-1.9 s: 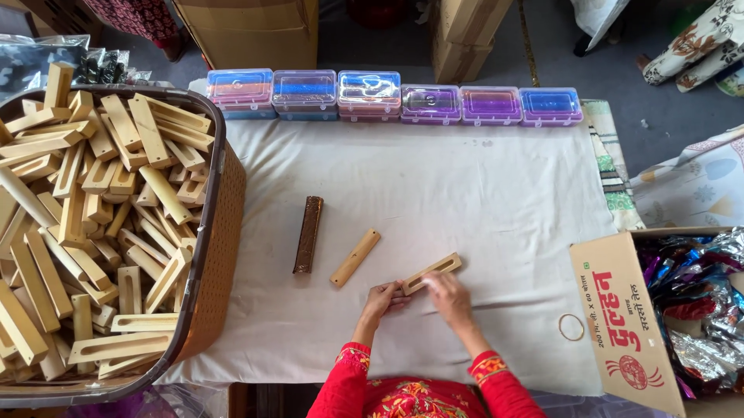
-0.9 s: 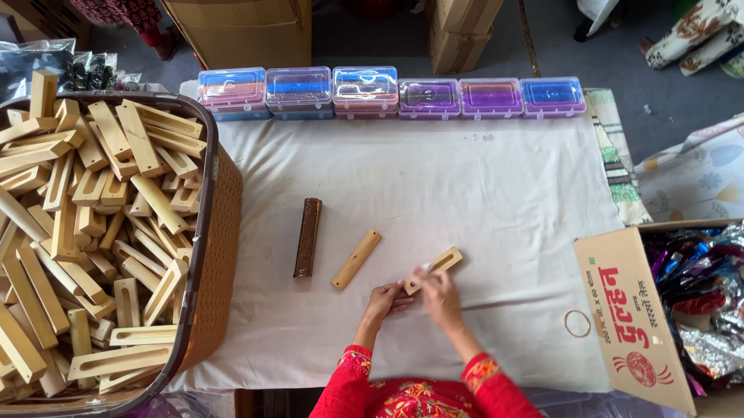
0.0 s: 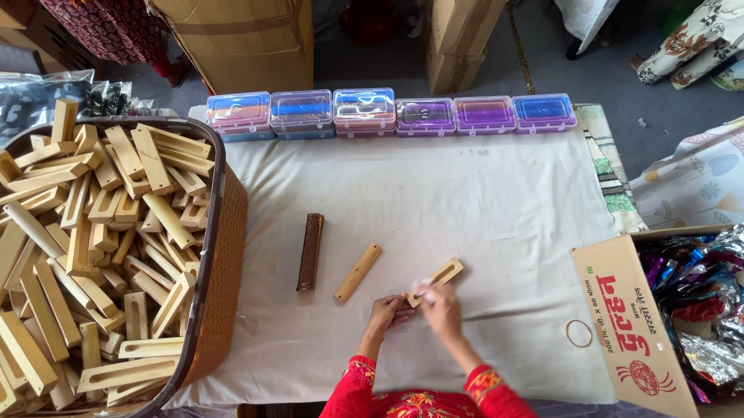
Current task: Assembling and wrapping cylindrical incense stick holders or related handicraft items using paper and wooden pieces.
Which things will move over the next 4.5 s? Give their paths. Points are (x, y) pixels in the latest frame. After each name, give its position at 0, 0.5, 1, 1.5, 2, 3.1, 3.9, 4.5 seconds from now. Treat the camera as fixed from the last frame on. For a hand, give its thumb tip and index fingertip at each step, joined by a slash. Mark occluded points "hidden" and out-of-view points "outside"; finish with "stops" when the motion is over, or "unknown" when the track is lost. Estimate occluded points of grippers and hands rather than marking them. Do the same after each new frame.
small white wiping cloth: (424, 290) (431, 287) (440, 273) (446, 264) (452, 265) (459, 276) (413, 292) (422, 301)
right hand: (424, 298)/(421, 288) (433, 291)/(434, 281) (443, 285)/(442, 266) (450, 278)/(441, 260) (456, 275)/(447, 262) (464, 282)/(461, 268) (420, 306)/(407, 290) (427, 310)/(422, 296)

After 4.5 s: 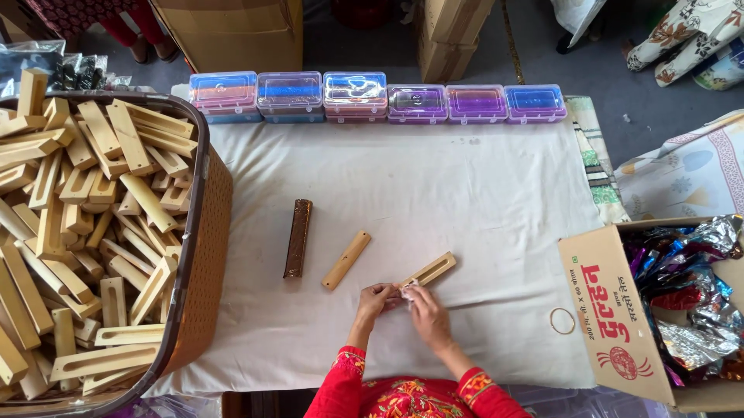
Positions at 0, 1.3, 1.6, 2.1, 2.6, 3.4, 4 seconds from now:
small white wiping cloth: (409, 291) (443, 258) (403, 293) (401, 283) (417, 275) (427, 281) (446, 255)
right hand: (414, 301)/(410, 287) (448, 272)/(437, 258) (408, 296)/(404, 285) (408, 295)/(394, 283) (424, 290)/(414, 268) (430, 284)/(426, 273) (454, 269)/(442, 250)

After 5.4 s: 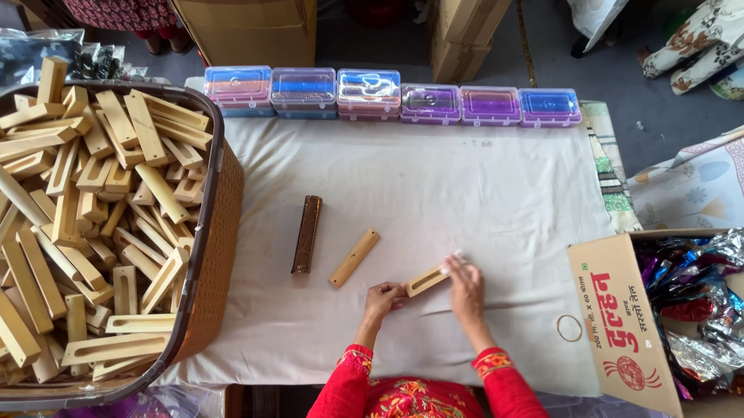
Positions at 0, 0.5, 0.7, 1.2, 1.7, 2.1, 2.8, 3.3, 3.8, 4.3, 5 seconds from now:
small white wiping cloth: (453, 260) (442, 276) (441, 278) (480, 279) (481, 279) (429, 270) (457, 260) (444, 263) (433, 268) (419, 276) (458, 259)
left hand: (403, 284)/(406, 286) (402, 285)/(406, 286) (408, 284)/(408, 287) (405, 285)/(404, 281) (409, 286)/(398, 273) (407, 280)/(411, 278) stops
right hand: (457, 276)/(447, 257) (447, 282)/(441, 272) (444, 285)/(440, 277) (481, 289)/(479, 276) (474, 284)/(475, 276) (431, 289)/(420, 271) (458, 273)/(449, 260) (448, 276)/(439, 260) (441, 285)/(430, 268) (428, 289)/(415, 272) (461, 271)/(451, 254)

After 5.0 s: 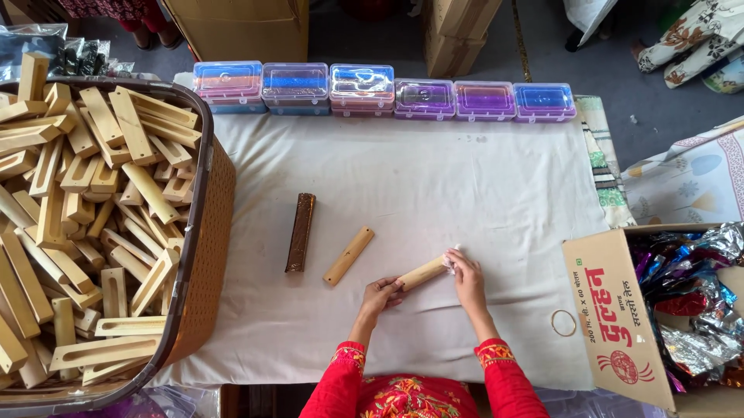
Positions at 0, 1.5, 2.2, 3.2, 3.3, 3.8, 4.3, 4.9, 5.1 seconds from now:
small white wiping cloth: (451, 258) (414, 275) (449, 268) (437, 263) (448, 257) (447, 264) (440, 266) (448, 254) (451, 261)
right hand: (454, 269)/(444, 252) (423, 296)/(407, 277) (448, 284)/(441, 265) (439, 273)/(434, 265) (447, 266)/(444, 255) (451, 276)/(446, 264) (441, 274)/(440, 261) (455, 268)/(448, 249) (455, 272)/(451, 254)

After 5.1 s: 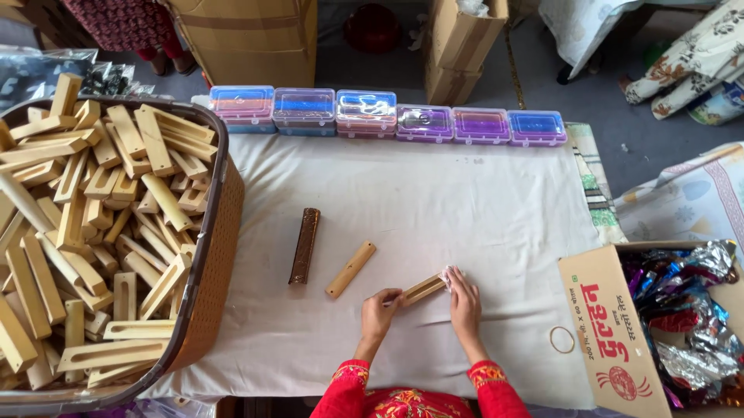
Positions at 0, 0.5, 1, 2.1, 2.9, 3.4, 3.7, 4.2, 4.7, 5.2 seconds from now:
small white wiping cloth: (449, 275) (416, 293) (412, 295) (413, 294) (411, 294) (411, 294) (437, 265) (434, 271) (438, 267) (417, 286)
left hand: (401, 297)/(399, 291) (408, 310)/(402, 296) (409, 309)/(401, 294) (408, 309)/(400, 295) (400, 295)/(407, 295) (400, 293)/(407, 294) (406, 297)/(409, 294) (412, 306)/(405, 294) (396, 288)/(406, 303) (395, 291)/(406, 305)
right hand: (453, 285)/(449, 267) (419, 306)/(413, 290) (425, 304)/(413, 288) (423, 307)/(414, 289) (416, 310)/(404, 291) (413, 310)/(406, 293) (444, 280)/(435, 263) (439, 285)/(430, 271) (444, 282)/(434, 263) (424, 296)/(409, 280)

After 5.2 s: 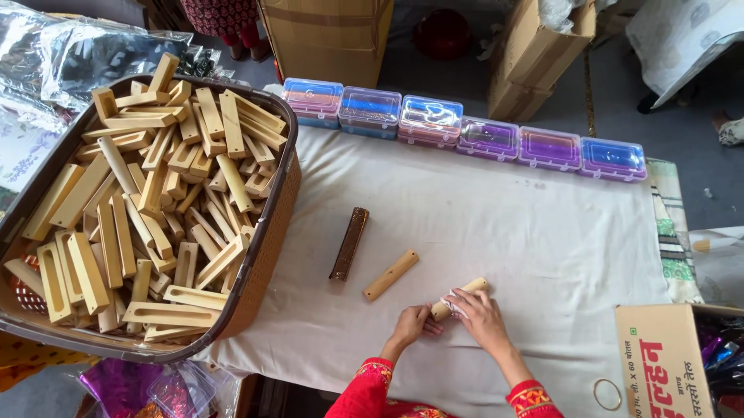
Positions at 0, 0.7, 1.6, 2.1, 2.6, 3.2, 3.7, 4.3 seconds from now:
light wooden slotted incense holder: (459, 298) (540, 297) stops
wooden incense holder with dark knot: (391, 275) (391, 275) (448, 289) (465, 295) (471, 294) (463, 301) stops
small white wiping cloth: (453, 302) (542, 303) (499, 316) (448, 303) (479, 315) (436, 304) (445, 307) (439, 307)
left hand: (429, 301)/(437, 318) (433, 308)/(439, 316) (429, 303)/(425, 293) (440, 321)/(432, 302) (452, 317)/(443, 299) (435, 309)/(436, 305) (431, 303)/(438, 310) (431, 303)/(438, 307)
right hand: (458, 314)/(446, 294) (535, 306)/(542, 291) (502, 328)/(506, 310) (458, 310)/(449, 294) (479, 328)/(478, 313) (444, 318)/(433, 300) (448, 325)/(446, 303) (450, 328)/(438, 305)

